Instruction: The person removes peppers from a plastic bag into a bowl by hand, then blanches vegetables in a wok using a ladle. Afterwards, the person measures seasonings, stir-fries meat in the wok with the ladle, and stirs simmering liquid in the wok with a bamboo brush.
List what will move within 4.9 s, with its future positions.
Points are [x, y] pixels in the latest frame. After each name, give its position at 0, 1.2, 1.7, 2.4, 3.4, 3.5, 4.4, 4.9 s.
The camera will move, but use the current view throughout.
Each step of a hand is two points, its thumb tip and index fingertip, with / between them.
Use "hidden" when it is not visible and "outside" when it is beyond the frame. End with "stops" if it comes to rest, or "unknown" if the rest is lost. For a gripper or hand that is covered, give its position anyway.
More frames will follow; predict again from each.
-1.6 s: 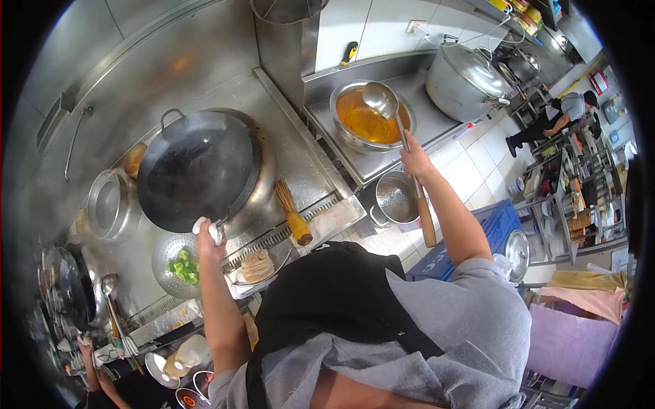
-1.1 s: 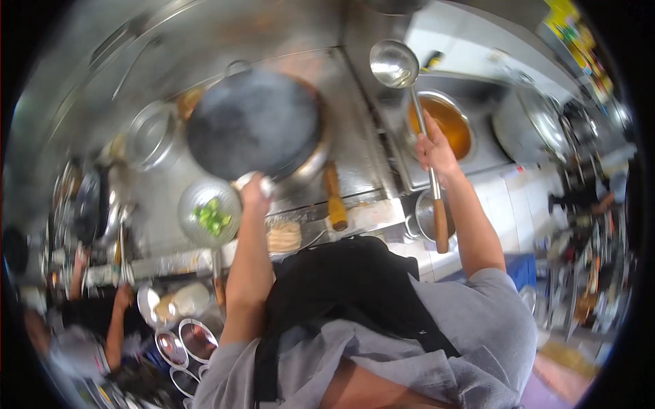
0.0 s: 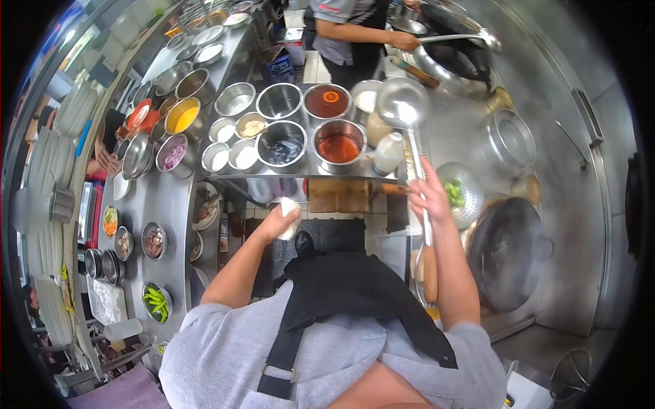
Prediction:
steel ladle with wooden handle: [418, 164] [246, 107] [440, 194] [509, 292] [403, 116] [401, 117] [437, 145] [495, 284]
white cloth: [289, 216] [220, 226] [272, 214] [383, 195] [360, 112] [361, 111] [350, 113] [433, 128]
left hand: [299, 210]/[298, 210] [223, 219]/[226, 220] [281, 214]/[281, 213] [391, 201]/[391, 191] [365, 104]/[364, 110] [366, 105]/[365, 110] [359, 106]/[359, 109] [436, 145]/[438, 136]
right hand: [419, 181]/[422, 159] [237, 100]/[243, 98] [442, 189]/[446, 172] [502, 296]/[518, 287] [409, 138]/[408, 116] [408, 142]/[406, 119] [439, 158]/[440, 144] [487, 291]/[503, 283]

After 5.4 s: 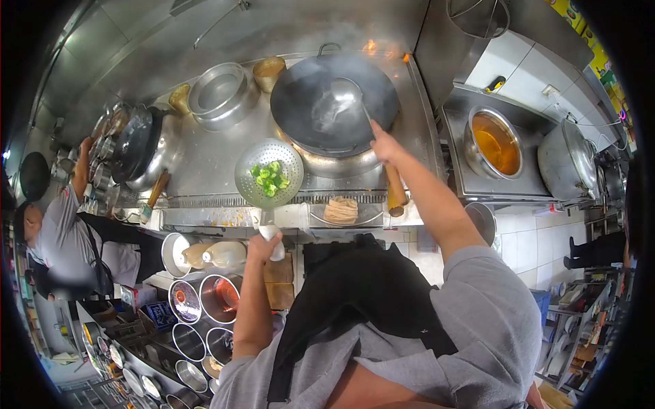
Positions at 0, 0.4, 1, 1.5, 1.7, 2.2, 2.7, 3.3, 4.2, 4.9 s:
black wok: [334, 105] [334, 105] [334, 105] [334, 105] [334, 105] [334, 105] [335, 103] [335, 109] [332, 107] [329, 132]
steel ladle with wooden handle: [372, 128] [371, 126] [381, 130] [374, 132] [398, 133] [504, 168] [452, 123] [398, 143] [399, 134] [392, 124]
white cloth: [272, 240] [272, 230] [288, 191] [285, 193] [274, 237] [274, 194] [336, 154] [334, 155] [330, 158] [324, 209]
perforated steel strainer: [269, 174] [273, 177] [271, 111] [250, 111] [271, 176] stops
broccoli florets: [269, 178] [278, 182] [277, 113] [342, 94] [342, 94] [342, 94] [342, 94] [342, 94] [336, 98] [333, 77]
left hand: [281, 234]/[272, 237] [272, 233]/[283, 233] [303, 194]/[296, 185] [302, 196]/[293, 189] [277, 237]/[279, 236] [286, 196]/[278, 191] [331, 136]/[340, 147] [335, 145]/[337, 146] [332, 151]/[333, 153] [332, 205]/[333, 202]
right hand: [375, 150]/[374, 125] [371, 146]/[369, 120] [382, 156]/[385, 131] [374, 149]/[377, 127] [409, 174]/[410, 147] [489, 191]/[508, 176] [446, 176]/[461, 146] [432, 170]/[413, 144] [426, 164]/[408, 140] [427, 161]/[411, 135]

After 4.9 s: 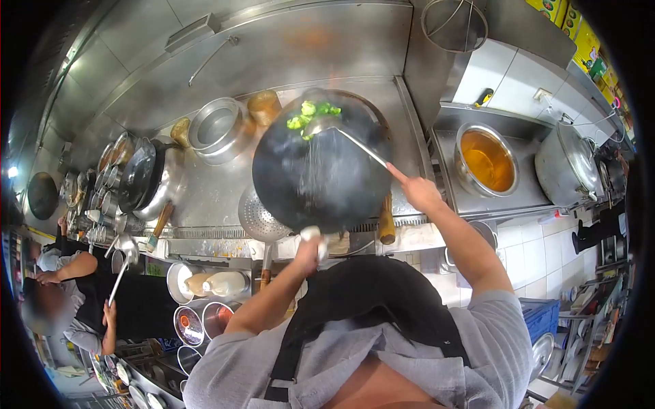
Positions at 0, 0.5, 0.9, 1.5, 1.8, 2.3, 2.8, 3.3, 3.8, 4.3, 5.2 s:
black wok: [321, 164] [323, 155] [324, 146] [318, 125] [332, 149] [327, 138] stops
steel ladle with wooden handle: [374, 155] [388, 156] [370, 161] [377, 125] [331, 180] [353, 178] [346, 160] [273, 350] outside outside [294, 362]
white cloth: [314, 241] [317, 227] [324, 209] [312, 204] [310, 204] [283, 222] [287, 242] hidden hidden hidden hidden
broccoli florets: [311, 116] [321, 114] [310, 132] [298, 96] [309, 148] [326, 147] [308, 140] [204, 346] outside outside outside
left hand: [321, 237]/[323, 234] [323, 221]/[325, 219] [323, 203]/[326, 200] [312, 195]/[307, 185] [310, 195]/[311, 196] [286, 218]/[286, 211] [290, 255]/[267, 244] [300, 397]/[283, 407] outside outside outside
right hand: [411, 189]/[393, 165] [420, 189]/[403, 167] [406, 190]/[386, 167] [380, 178]/[383, 141] [337, 181]/[339, 181] [364, 183]/[362, 180] [362, 176]/[356, 162] [309, 344]/[282, 334] outside outside [330, 375]/[309, 358]

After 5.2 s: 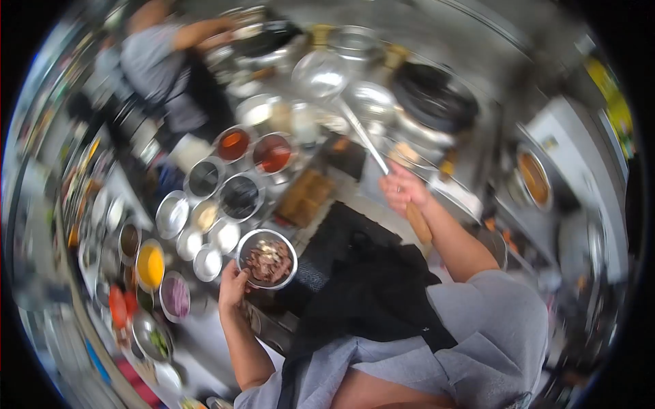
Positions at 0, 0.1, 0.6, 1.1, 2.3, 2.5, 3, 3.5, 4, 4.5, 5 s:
steel ladle with wooden handle: [366, 143] [445, 131] [551, 191] [526, 130] [464, 109] [460, 96] [403, 68] [323, 139] [327, 113] [478, 91] [485, 114]
small steel bowl: [266, 259] [284, 229] [387, 140] [413, 106] [425, 69] [428, 60] [362, 83] [303, 196] [270, 156] [395, 65] [431, 55]
sliced meat with garlic: [267, 262] [284, 233] [379, 148] [401, 118] [428, 100] stops
left hand: [248, 270]/[249, 267] [264, 238]/[264, 233] [368, 136]/[364, 138] [398, 100]/[393, 102] [417, 72]/[418, 68] [419, 65]/[419, 62] [360, 94]/[358, 95] [306, 212]/[306, 214] [265, 170]/[264, 174] [387, 73]/[384, 75] [426, 63]/[425, 60]
right hand: [389, 176]/[375, 158] [447, 162]/[447, 148] [542, 202]/[550, 201] [527, 149]/[529, 143] [463, 144]/[472, 127] [464, 130]/[470, 112] [434, 88]/[419, 82] [348, 151]/[328, 133] [363, 120]/[346, 117] [481, 130]/[486, 111] [488, 156]/[493, 134]

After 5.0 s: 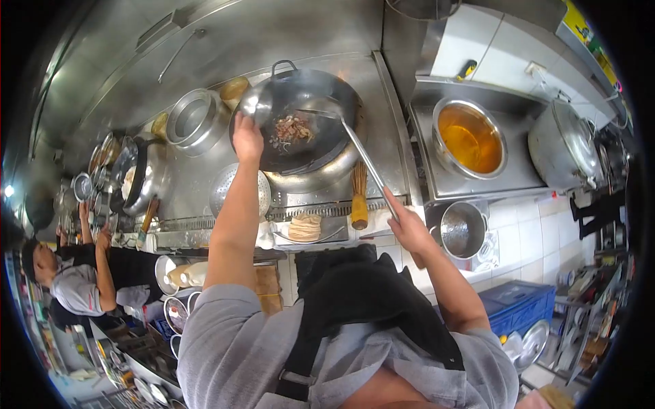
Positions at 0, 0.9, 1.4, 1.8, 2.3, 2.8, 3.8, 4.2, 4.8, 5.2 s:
steel ladle with wooden handle: [365, 158] [459, 281] [462, 276] [474, 284] [468, 298] [336, 211] [384, 217] [390, 182] [341, 138] [308, 166]
small steel bowl: [254, 106] [306, 123] [310, 172] [318, 172] [275, 148] [280, 141] [222, 120] [227, 124] [192, 204] [246, 402]
left hand: [256, 124]/[252, 121] [287, 144]/[281, 151] [293, 200]/[288, 206] [297, 202]/[292, 208] [261, 176]/[257, 182] [273, 148]/[270, 151] [222, 142]/[216, 148] [231, 151]/[225, 156] [196, 233]/[198, 238] outside
right hand: [392, 223]/[388, 187] [440, 302]/[456, 292] [450, 294]/[462, 280] [463, 305]/[471, 293] [454, 339]/[466, 319] [348, 282]/[360, 240] [381, 271]/[398, 247] [398, 249]/[409, 215] [377, 197]/[375, 165] [362, 215]/[349, 195]

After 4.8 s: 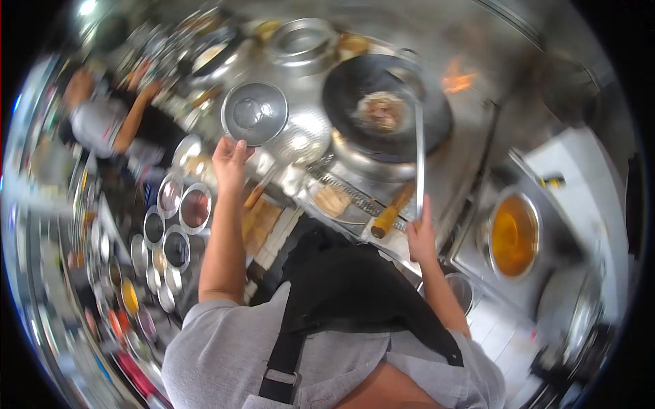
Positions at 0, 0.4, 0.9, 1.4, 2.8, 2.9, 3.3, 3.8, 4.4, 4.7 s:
steel ladle with wooden handle: [420, 153] [376, 154] [198, 254] [184, 263] [183, 269] [186, 271] [178, 269] stops
small steel bowl: [255, 113] [174, 305] [189, 368] [186, 374] stops
small metal seasoning spoon: hidden hidden hidden [145, 271] [145, 271] [145, 271] [145, 271] [153, 253] [149, 288] [154, 267]
left hand: [241, 141]/[239, 146] [180, 323]/[183, 322] [198, 373]/[200, 371] [172, 304]/[169, 299] [157, 282]/[155, 275] [163, 297]/[158, 289] [208, 319]/[201, 306] [161, 255]/[156, 249] [154, 283]/[156, 285] [177, 297]/[175, 295]
right hand: [411, 223]/[430, 196] [389, 228]/[391, 204] [231, 276]/[220, 252] [212, 284]/[198, 262] [206, 292]/[194, 269] [208, 292]/[197, 271] [200, 292]/[192, 268] [202, 294]/[195, 269] [194, 294]/[191, 266] [196, 290]/[194, 265]

